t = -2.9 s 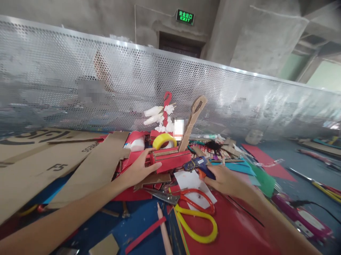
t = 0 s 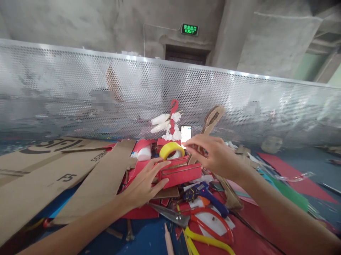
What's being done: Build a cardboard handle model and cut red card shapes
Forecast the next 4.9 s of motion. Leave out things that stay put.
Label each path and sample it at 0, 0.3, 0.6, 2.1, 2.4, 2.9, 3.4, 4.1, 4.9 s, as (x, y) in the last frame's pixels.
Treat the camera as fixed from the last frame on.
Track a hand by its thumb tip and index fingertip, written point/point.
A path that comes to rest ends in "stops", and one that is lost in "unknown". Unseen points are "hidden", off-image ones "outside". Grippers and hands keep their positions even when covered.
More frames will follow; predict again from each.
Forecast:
red box model with cardboard handle: (179, 172) (181, 173) (183, 171) (192, 172) stops
narrow red card strip: (175, 161) (178, 162) (182, 161) (195, 160) (195, 160) stops
left hand: (166, 179)/(170, 163) (167, 179)/(172, 161) (170, 173)/(174, 161) (176, 165)/(178, 167) (175, 165)/(177, 167) (176, 165)/(178, 166) (179, 165)/(180, 166) (181, 167)/(184, 166) (169, 165)/(183, 167)
right hand: (188, 149)/(183, 148) (195, 166)/(189, 159) (206, 149)/(219, 143) (196, 154)/(199, 155) stops

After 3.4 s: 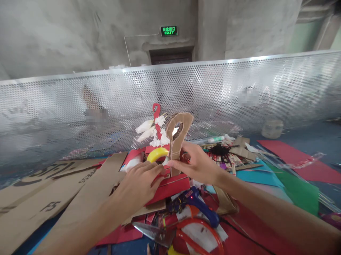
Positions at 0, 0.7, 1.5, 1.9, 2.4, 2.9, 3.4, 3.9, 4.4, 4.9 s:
red box model with cardboard handle: (171, 183) (171, 183) (168, 184) (165, 185) stops
narrow red card strip: (166, 171) (166, 171) (166, 172) (160, 173) stops
left hand: (161, 175)/(163, 176) (162, 176)/(167, 175) (148, 177)/(166, 176) (134, 180)/(156, 180) (142, 178)/(156, 175) (144, 178)/(150, 174) (145, 179)/(146, 177) (145, 180)/(143, 178) (143, 173)/(146, 176) (138, 180)/(156, 180)

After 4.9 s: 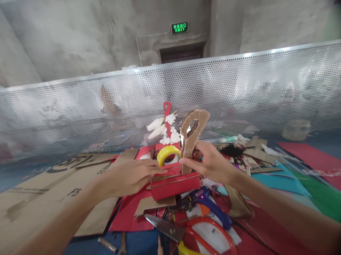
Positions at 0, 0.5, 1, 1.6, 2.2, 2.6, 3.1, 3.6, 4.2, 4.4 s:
left hand: (150, 175)/(167, 176) (156, 178)/(173, 176) (162, 180)/(174, 175) (146, 179)/(158, 182) (147, 178)/(149, 185) (146, 177)/(148, 183) (147, 179)/(160, 181) (165, 184)/(178, 174) unknown
right hand: (182, 159)/(185, 159) (182, 159)/(185, 159) (182, 159)/(185, 158) (182, 159)/(184, 158) (182, 159)/(185, 159) (182, 160)/(186, 159) (182, 160)/(185, 158) (181, 159)/(184, 157) (188, 151)/(184, 142) (188, 155)/(185, 138)

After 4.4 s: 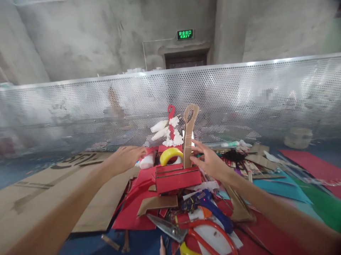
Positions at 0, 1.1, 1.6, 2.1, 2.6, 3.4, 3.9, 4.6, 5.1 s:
small brown cardboard strip: (152, 188) hidden (135, 182) (163, 159) (170, 169) (175, 171) (175, 164) (170, 164) (201, 137)
right hand: (191, 157)/(188, 140) (193, 161)/(191, 152) (192, 160)/(191, 157) (181, 169)/(179, 160) (181, 167)/(179, 165) (180, 171)/(176, 169) (186, 163)/(184, 161) (186, 166)/(186, 165) (204, 143)/(210, 141)

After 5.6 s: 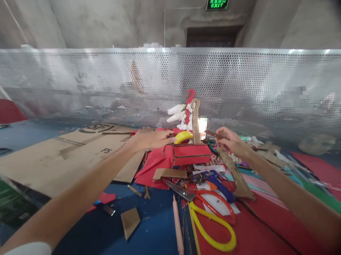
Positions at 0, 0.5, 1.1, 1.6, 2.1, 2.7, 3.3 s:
small brown cardboard strip: (213, 134) (208, 142) (203, 153) (203, 154) (205, 152) (202, 155) hidden
left hand: (174, 140)/(174, 136) (182, 149)/(175, 145) (169, 159)/(173, 144) (171, 160)/(181, 145) (173, 159)/(181, 145) (178, 161)/(182, 152) (186, 170)/(201, 157)
right hand: (217, 141)/(217, 136) (212, 140)/(212, 149) (208, 155)/(207, 155) (205, 152)/(208, 159) (206, 154)/(204, 153) (202, 156)/(203, 156) (202, 156)/(201, 154)

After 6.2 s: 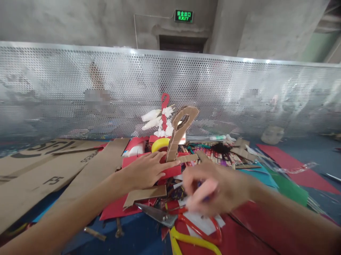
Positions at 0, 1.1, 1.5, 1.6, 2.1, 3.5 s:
pink pen: (201, 194) (193, 152) (193, 152) (195, 151) (195, 155) (189, 155)
right hand: (188, 212)/(190, 202) (187, 156)/(185, 158) (187, 155)/(185, 158) (188, 153)/(186, 156) (186, 158)/(183, 158) (182, 159)/(180, 160)

